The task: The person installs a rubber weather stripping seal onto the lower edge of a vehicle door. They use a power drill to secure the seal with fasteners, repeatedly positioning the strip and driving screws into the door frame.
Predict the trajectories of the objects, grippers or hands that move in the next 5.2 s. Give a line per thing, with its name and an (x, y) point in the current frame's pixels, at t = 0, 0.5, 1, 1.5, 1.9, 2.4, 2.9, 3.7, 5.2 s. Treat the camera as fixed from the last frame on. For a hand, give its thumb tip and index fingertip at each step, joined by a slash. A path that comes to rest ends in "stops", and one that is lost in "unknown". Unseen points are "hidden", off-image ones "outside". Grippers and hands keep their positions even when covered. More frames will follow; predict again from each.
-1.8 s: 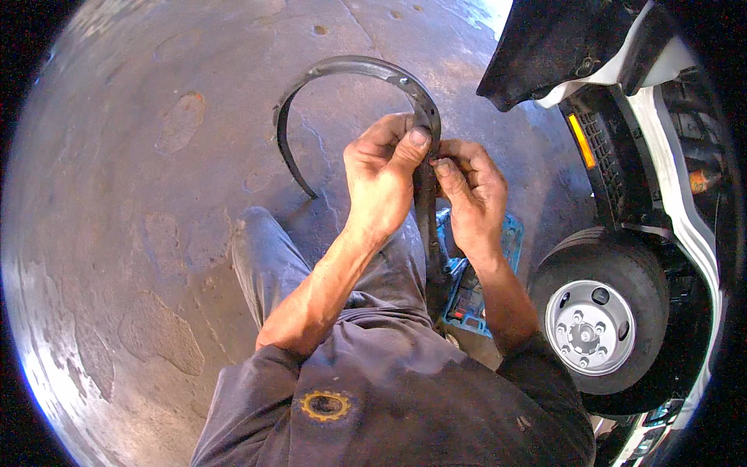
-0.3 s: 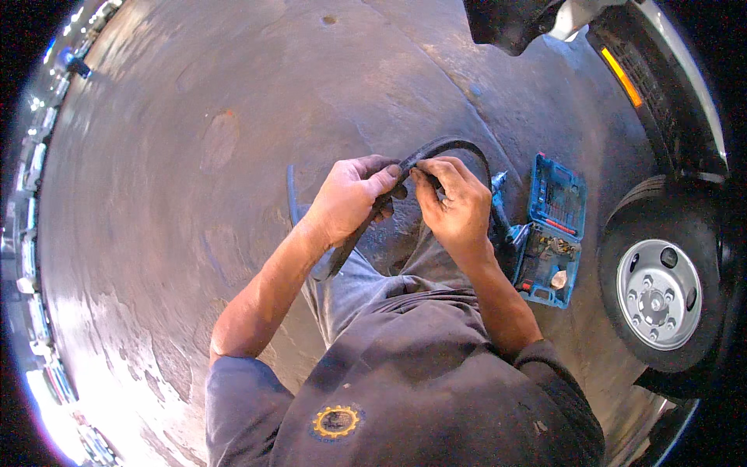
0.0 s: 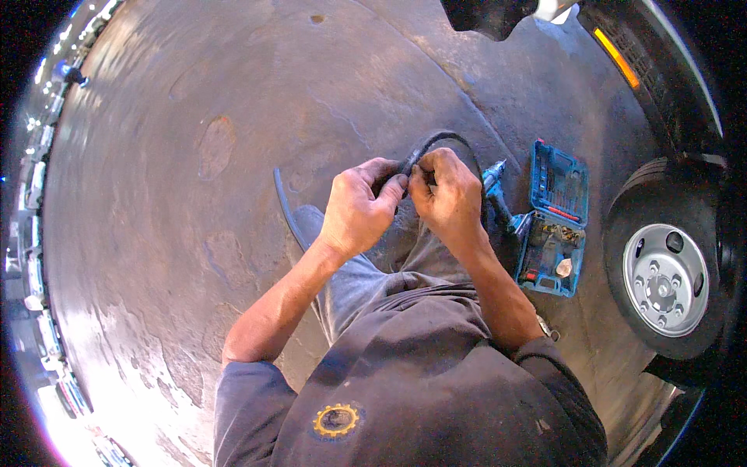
curved black rubber seal strip: (434, 138) (424, 149) (444, 153) (435, 148) (440, 151) (432, 163) (431, 154) (421, 148) (431, 168)
left hand: (399, 183)/(399, 172) (403, 211)/(406, 194) (404, 185)/(409, 180) (408, 188)/(410, 177) (413, 192)/(417, 171) (394, 181)/(403, 156) (403, 173)/(406, 156) (408, 198)/(413, 188) (411, 181)/(420, 166)
right hand: (418, 171)/(426, 167) (422, 193)/(426, 189) (433, 183)/(433, 172) (424, 181)/(427, 176) (427, 186)/(430, 179) (422, 182)/(418, 150) (431, 169)/(440, 145) (427, 183)/(431, 179) (425, 179)/(422, 156)

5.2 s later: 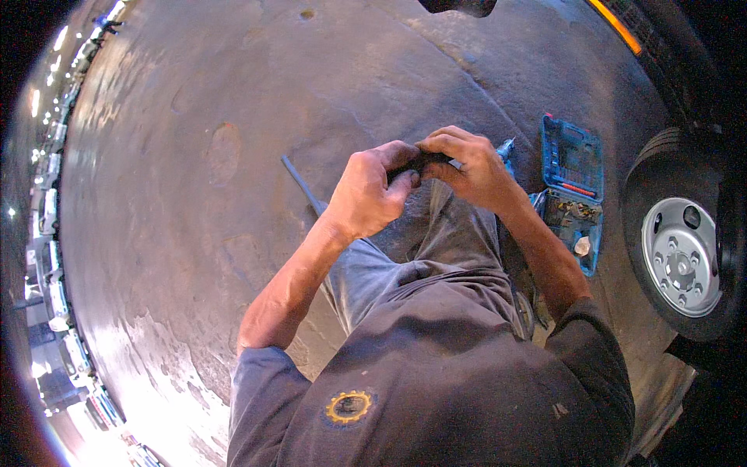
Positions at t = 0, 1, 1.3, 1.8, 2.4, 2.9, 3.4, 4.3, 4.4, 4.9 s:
curved black rubber seal strip: (432, 158) (445, 129) (428, 140) (448, 137) (444, 159) (419, 143) (397, 174) (383, 143) (372, 137) (327, 98)
left hand: (412, 174)/(420, 157) (422, 169)/(419, 177) (418, 191)/(412, 201) (409, 157)/(415, 170) (429, 166)/(423, 176) (397, 167)/(405, 166) (407, 217)/(405, 204) (397, 192)/(394, 170) (388, 157)/(379, 132) (343, 105)/(349, 97)
right hand: (428, 169)/(422, 146) (432, 172)/(440, 171) (426, 187)/(433, 188) (445, 178)/(445, 159) (432, 178)/(427, 156) (423, 176)/(423, 164) (416, 202)/(416, 196) (405, 149)/(401, 129) (401, 141)/(396, 123) (372, 123)/(375, 110)

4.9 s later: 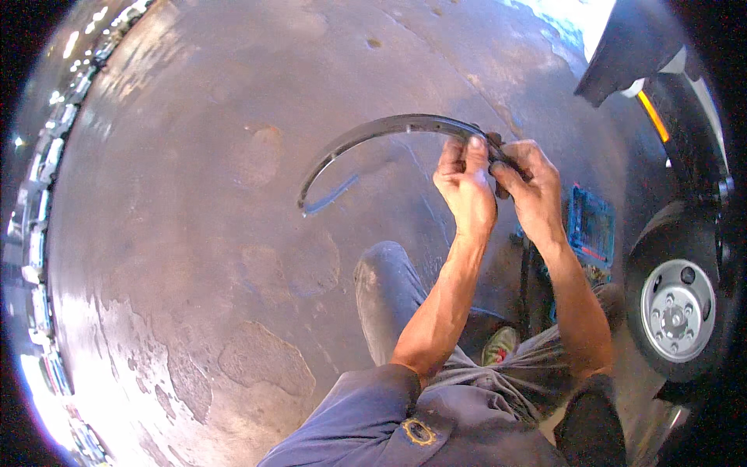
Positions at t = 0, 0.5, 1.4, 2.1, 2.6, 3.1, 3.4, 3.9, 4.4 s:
curved black rubber seal strip: (462, 130) (519, 165) (582, 197) (560, 211) (581, 199) (591, 190) (569, 191) (601, 211) (600, 219)
left hand: (481, 141)/(483, 136) (511, 163)/(504, 159) (563, 231)/(549, 208) (546, 230)/(542, 221) (574, 196)/(564, 195) (581, 200)/(570, 185) (559, 193)/(547, 181) (569, 232)/(561, 210) (570, 261)/(577, 240)
right hand: (499, 165)/(501, 155) (539, 190)/(551, 175) (576, 216)/(581, 209) (553, 230)/(557, 228) (584, 203)/(591, 180) (600, 215)/(603, 188) (577, 223)/(585, 194) (586, 242)/(607, 232) (584, 246)/(591, 249)

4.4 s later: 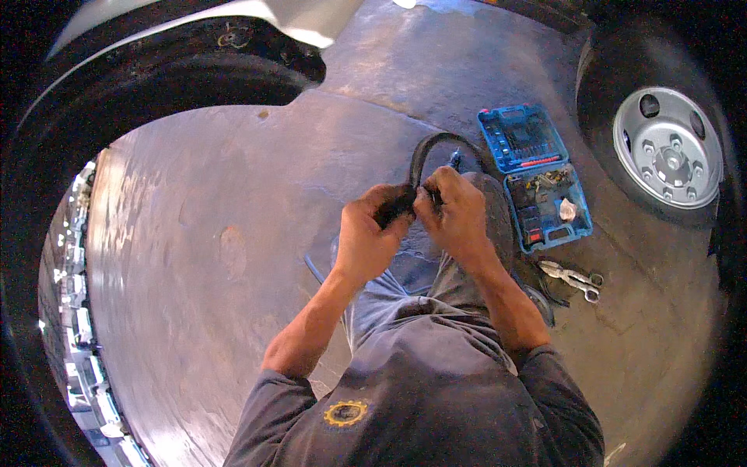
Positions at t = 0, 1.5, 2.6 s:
curved black rubber seal strip: (420, 154) (365, 161) (319, 174)
left hand: (405, 217)/(406, 193) (341, 159)/(366, 161) (337, 174)/(349, 182)
right hand: (420, 191)/(430, 188) (393, 175)/(388, 146) (359, 198)/(349, 187)

